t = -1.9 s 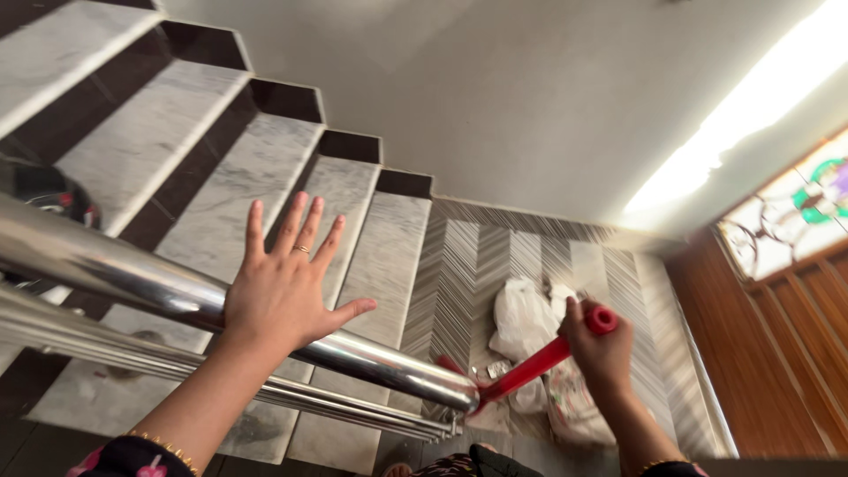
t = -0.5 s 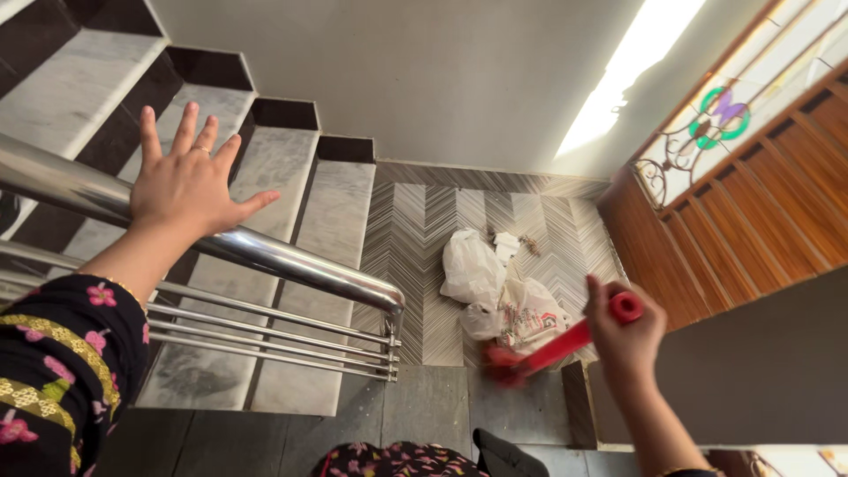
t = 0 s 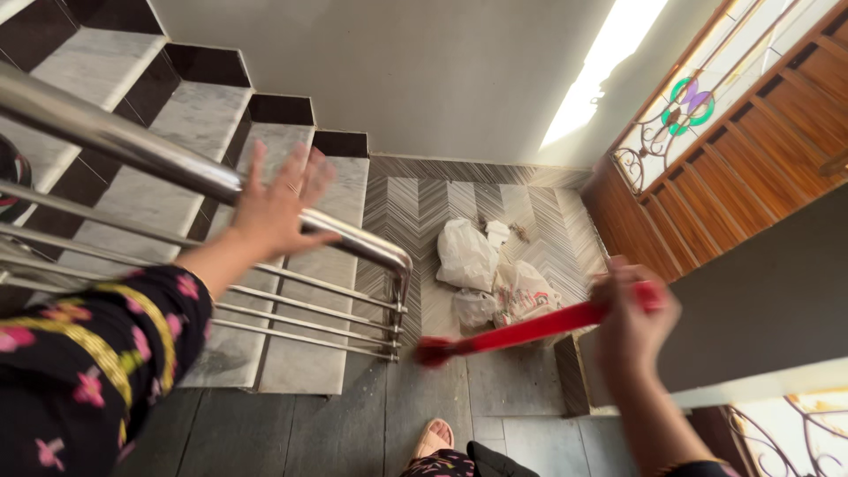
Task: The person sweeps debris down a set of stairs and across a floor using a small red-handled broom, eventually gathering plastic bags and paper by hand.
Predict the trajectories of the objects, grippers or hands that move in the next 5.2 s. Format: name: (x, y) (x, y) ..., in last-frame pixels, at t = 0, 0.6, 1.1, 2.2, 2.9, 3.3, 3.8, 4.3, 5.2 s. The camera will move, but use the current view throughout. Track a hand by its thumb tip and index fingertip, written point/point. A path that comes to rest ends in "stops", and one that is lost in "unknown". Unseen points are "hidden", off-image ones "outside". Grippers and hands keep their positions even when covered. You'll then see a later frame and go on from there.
red hand broom: (523, 331) (486, 381) (543, 339) (539, 410) (569, 415) (557, 413) (546, 394) (566, 439) (568, 426)
left hand: (330, 237)/(325, 169) (355, 304)/(353, 235) (387, 314)/(385, 254) (438, 343)/(438, 282) (445, 355)/(451, 283) (440, 367)/(446, 289) (439, 360)/(449, 266) (438, 372)/(455, 284) (468, 376)/(482, 296)
right hand: (615, 265)/(608, 289) (533, 409)/(523, 394) (584, 367)/(577, 354) outside/(596, 449) outside/(664, 457) outside/(627, 472) (597, 460)/(602, 434) outside outside

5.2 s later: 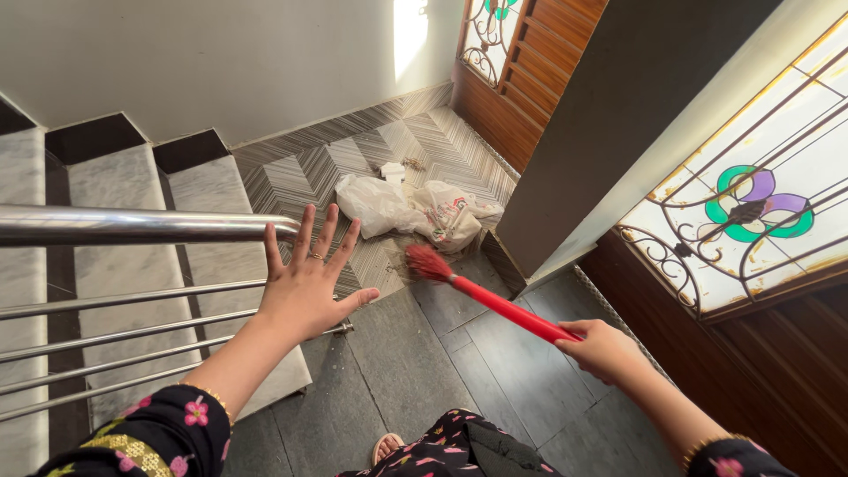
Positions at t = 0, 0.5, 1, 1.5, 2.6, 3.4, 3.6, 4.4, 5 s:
red hand broom: (496, 303) (524, 323) (480, 320) (576, 313) (527, 306) (517, 290) (491, 275) (471, 295) (510, 305)
left hand: (377, 295)/(356, 221) (400, 271)/(381, 200) (395, 267)/(373, 198) (406, 262)/(388, 197) (396, 256)/(381, 196) (410, 273)/(390, 185) (404, 275)/(379, 198) (391, 271)/(365, 192) (385, 279)/(362, 204)
right hand: (559, 345)/(561, 328) (577, 360)/(575, 346) (553, 344)/(551, 333) (644, 347)/(646, 336) (571, 337)/(569, 335) (559, 318)/(554, 310) (537, 295)/(534, 285) (519, 321)/(515, 312) (575, 334)/(571, 322)

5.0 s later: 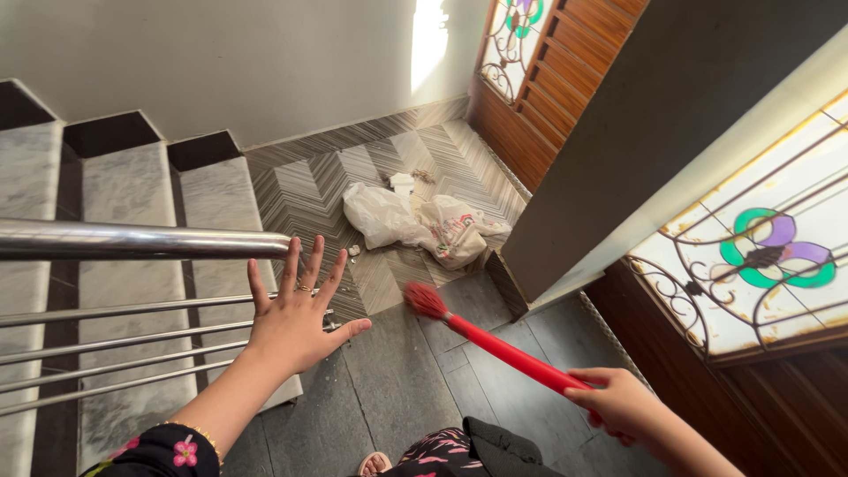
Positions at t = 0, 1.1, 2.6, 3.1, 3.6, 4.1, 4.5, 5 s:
red hand broom: (504, 351) (647, 424) (561, 459) outside outside outside outside outside
left hand: (368, 326)/(348, 247) (436, 323)/(434, 248) (403, 361)/(398, 285) (342, 420)/(338, 340) (296, 445)/(280, 361) (296, 452)/(285, 364) (304, 455)/(293, 373) (304, 471)/(292, 388)
right hand: (570, 392)/(567, 375) outside outside outside outside outside outside outside

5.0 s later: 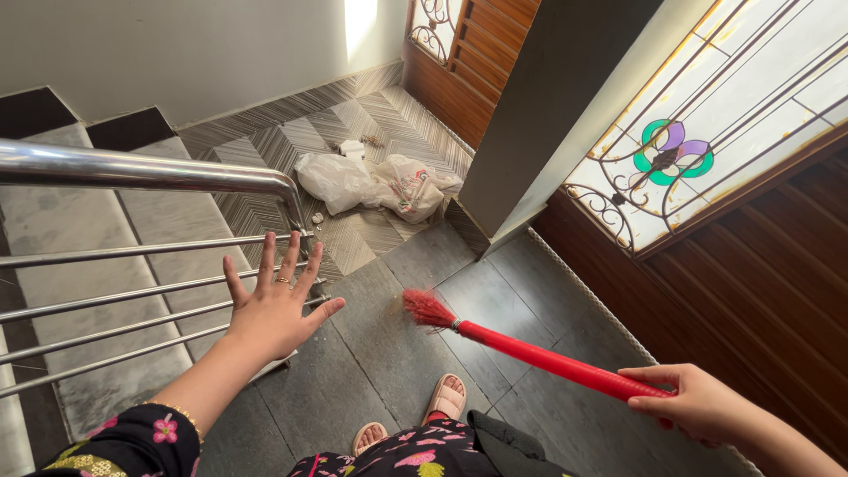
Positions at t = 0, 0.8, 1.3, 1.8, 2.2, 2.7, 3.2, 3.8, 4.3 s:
red hand broom: (527, 354) (478, 290) (453, 212) (454, 136) (460, 204) (435, 194) (427, 133) (377, 139) (323, 81)
plain white plastic bag: (334, 180) (334, 180) (334, 180) (354, 136) (328, 161) stops
left hand: (344, 302)/(325, 234) (321, 275)/(289, 217) (337, 263)/(289, 220) (341, 262)/(291, 228) (342, 255)/(293, 220) (331, 263)/(282, 228) (327, 241)/(276, 207) (269, 142)/(224, 103) (234, 120)/(184, 87)
right hand: (633, 403)/(623, 375) (571, 259)/(553, 247) (522, 172)/(507, 171) (518, 126)/(505, 114) (525, 158)/(507, 153) (498, 158)/(487, 152) (486, 122)/(477, 111) (429, 100)/(415, 99) (369, 39)/(356, 39)

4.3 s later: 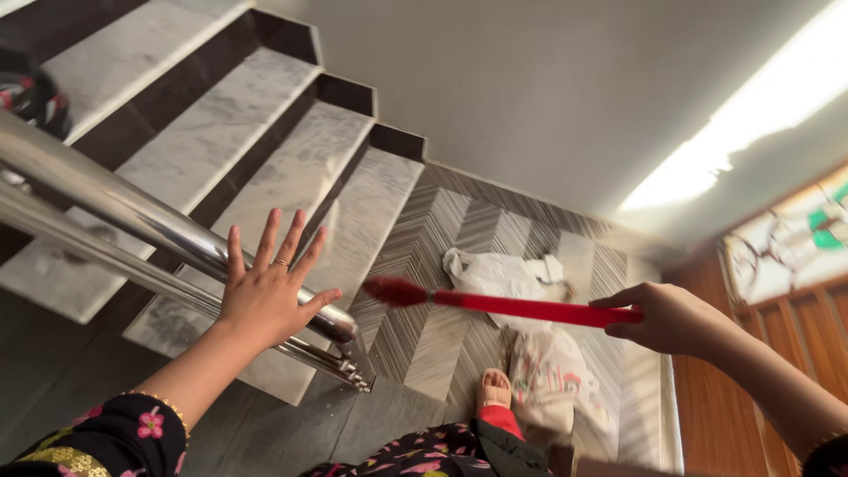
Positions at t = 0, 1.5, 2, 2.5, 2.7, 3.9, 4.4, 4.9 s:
red hand broom: (504, 306) (516, 224) (478, 276) (493, 229) (512, 210) (461, 186) (446, 181) (481, 189)
left hand: (335, 294)/(323, 227) (395, 281)/(355, 230) (385, 284)/(348, 235) (388, 273)/(351, 222) (373, 250)/(341, 194) (352, 145)/(344, 87) (360, 121)/(354, 66) (358, 83)/(366, 42)
right hand: (608, 333)/(594, 307) (579, 219)/(573, 212) (552, 251)/(540, 250) (562, 228)/(558, 224) (564, 233)/(565, 229) (489, 213)/(491, 211) (487, 208)/(485, 203) (506, 239)/(512, 231)

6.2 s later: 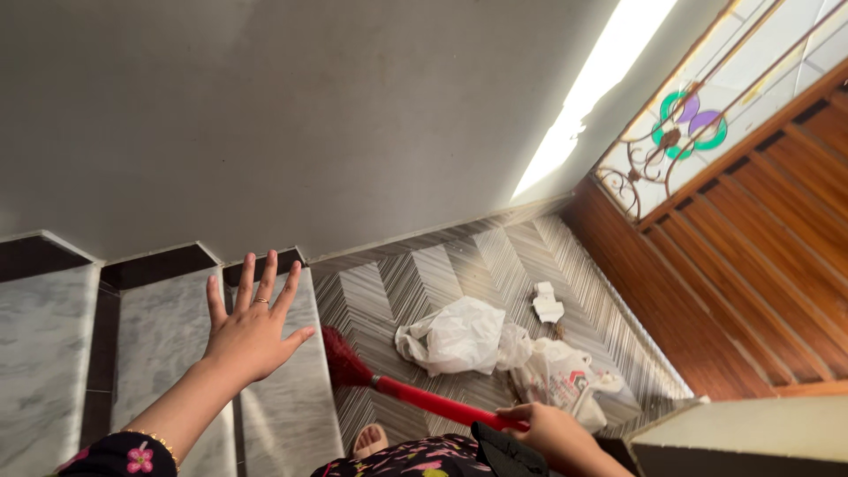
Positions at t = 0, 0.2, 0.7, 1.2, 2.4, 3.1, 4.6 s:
red hand broom: (417, 396) (441, 382) (569, 367) (519, 457) outside (648, 353) (624, 340)
plain white plastic bag: (454, 337) (454, 337) (543, 352) (629, 277) stops
left hand: (310, 330)/(295, 265) (308, 343)/(292, 276) (343, 348)/(326, 280) (417, 393)/(405, 317) (398, 385)/(382, 312) (443, 379)/(434, 285) (432, 347)/(430, 252)
right hand: (506, 433)/(498, 413) (536, 436)/(531, 414) (625, 432)/(626, 415) outside outside (710, 422)/(710, 404) (675, 408)/(686, 402)

